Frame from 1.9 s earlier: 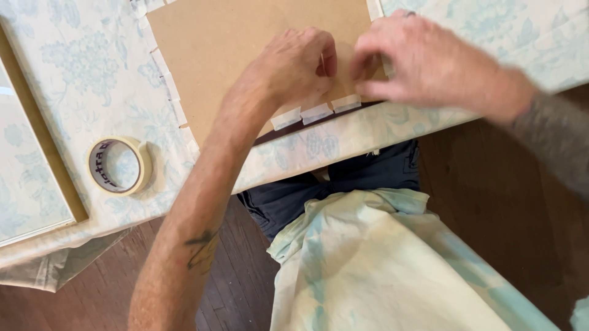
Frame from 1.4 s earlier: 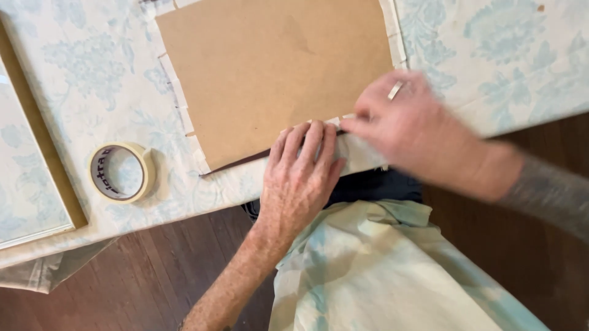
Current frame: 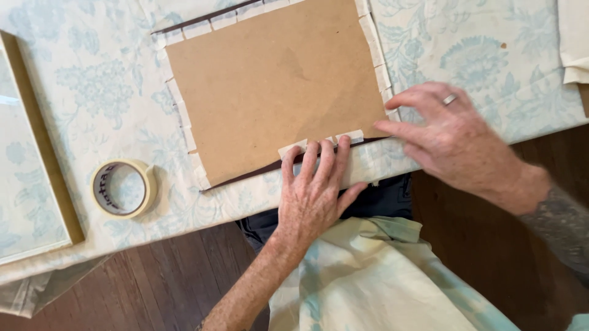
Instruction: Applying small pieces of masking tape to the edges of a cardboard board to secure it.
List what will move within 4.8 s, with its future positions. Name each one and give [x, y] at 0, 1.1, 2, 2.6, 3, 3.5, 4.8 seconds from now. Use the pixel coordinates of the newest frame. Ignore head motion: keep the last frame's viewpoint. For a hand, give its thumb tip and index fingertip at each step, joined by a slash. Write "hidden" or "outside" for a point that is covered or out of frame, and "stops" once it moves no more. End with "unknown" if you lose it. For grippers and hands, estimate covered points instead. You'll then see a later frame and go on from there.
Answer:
cardboard board with dark brown covering: [276, 86] [276, 86] [287, 87] outside outside outside outside
left hand: [366, 180]/[341, 137] [189, 214]/[161, 198] [185, 184]/[179, 165] outside outside [112, 11]/outside [99, 32]/[117, 37]
right hand: [403, 143]/[380, 120] [358, 138]/[347, 113] [435, 116]/[422, 99] outside outside outside outside

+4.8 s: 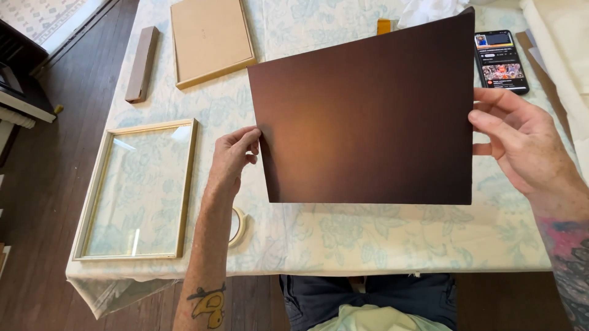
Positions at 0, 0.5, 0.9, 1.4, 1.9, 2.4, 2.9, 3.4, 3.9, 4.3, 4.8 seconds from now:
cardboard board with dark brown covering: [364, 124] [368, 126] [366, 111] [362, 167] [362, 182] stops
left hand: [258, 133]/[265, 136] [260, 134]/[261, 146] [256, 127]/[266, 134] [261, 174]/[272, 160] [282, 188]/[280, 179] [241, 245]/[228, 223] [285, 184]/[283, 164] [286, 187]/[282, 165] [267, 191]/[261, 162] [286, 217]/[284, 202] [279, 229]/[278, 204]
right hand: [473, 116]/[467, 96] [477, 115]/[473, 97] [482, 110]/[488, 96] [470, 167]/[467, 157] [443, 186]/[444, 174] [309, 193]/[301, 166] [295, 154]/[284, 147] [299, 153]/[290, 149] [303, 163]/[287, 157] [299, 187]/[289, 183] [303, 192]/[292, 188]

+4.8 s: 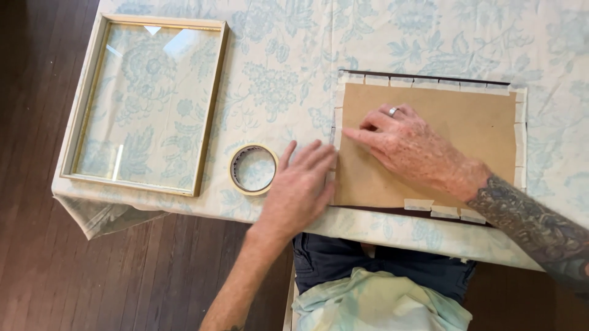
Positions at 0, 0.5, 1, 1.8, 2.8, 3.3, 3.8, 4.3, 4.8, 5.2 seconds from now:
roll of masking tape: [254, 169] [254, 169] [254, 169] [261, 165] [296, 180] [320, 181] [313, 177] [330, 168] [314, 178] [300, 187]
small piece of masking tape: hidden hidden hidden hidden hidden hidden [357, 177] [377, 181] [379, 180] [353, 202]
left hand: [332, 184]/[337, 154] [323, 207]/[326, 197] [351, 216]/[332, 189] [297, 191]/[298, 166] [326, 204]/[331, 186] [339, 209]/[348, 189] [342, 193]/[352, 162] [370, 187]/[373, 182] [377, 182]/[376, 184] [333, 171]/[336, 170]
right hand: [367, 145]/[355, 137] [367, 184]/[352, 172] [358, 176]/[345, 171] [341, 187]/[330, 176] [351, 184]/[348, 169] [360, 191]/[358, 168] [376, 179]/[374, 168] [375, 180]/[380, 143] [379, 187]/[381, 177] [355, 202]/[354, 205]

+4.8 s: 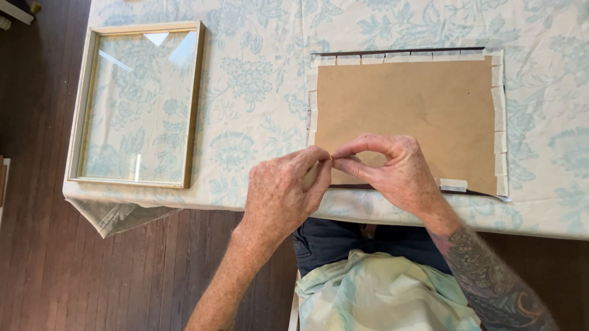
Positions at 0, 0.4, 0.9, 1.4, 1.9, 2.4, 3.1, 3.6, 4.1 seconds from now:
roll of masking tape: [275, 164] [264, 172] [247, 151] [251, 158] stops
small piece of masking tape: [331, 159] [303, 181] [346, 202] [382, 220] [372, 179] stops
left hand: [327, 160]/[329, 163] [289, 155]/[293, 154] [277, 151]/[271, 124] [352, 209]/[351, 187] [369, 186]/[370, 175] [365, 180]/[365, 181] [361, 177]/[359, 183] stops
right hand: [333, 166]/[333, 156] [305, 181]/[303, 184] [353, 269]/[355, 257] [388, 228]/[384, 207] [379, 188]/[381, 174] [375, 183]/[378, 172] [373, 185]/[376, 171] [373, 184]/[375, 170] [370, 187]/[374, 175]

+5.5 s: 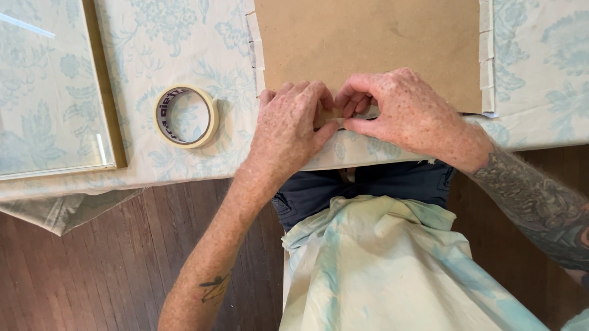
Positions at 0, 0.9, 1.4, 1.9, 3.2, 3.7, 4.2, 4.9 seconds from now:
left hand: [334, 125]/[325, 109] [356, 120]/[328, 108] [352, 121]/[328, 104] [320, 140]/[329, 116] [333, 120]/[327, 126] [332, 120]/[321, 116] [320, 114]/[325, 112] [321, 112]/[321, 124]
right hand: [347, 124]/[341, 110] [371, 114]/[342, 97] [376, 110]/[345, 97] [351, 126]/[346, 110] [344, 128]/[350, 116] [343, 126]/[351, 115] [340, 125]/[348, 115] [337, 125]/[354, 116]

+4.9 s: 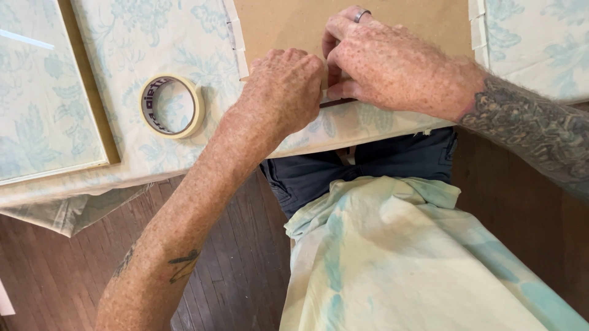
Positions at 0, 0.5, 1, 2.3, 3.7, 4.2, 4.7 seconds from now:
left hand: [308, 88]/[309, 101] [312, 94]/[307, 94] [316, 93]/[310, 92] [330, 126]/[327, 96] [339, 135]/[323, 107] [345, 136]/[319, 109] [347, 134]/[320, 104]
right hand: [324, 99]/[341, 89] [324, 98]/[341, 91] [328, 96]/[341, 84] [369, 100]/[349, 81] [363, 99]/[350, 81] [336, 89]/[357, 93] [340, 90]/[357, 91]

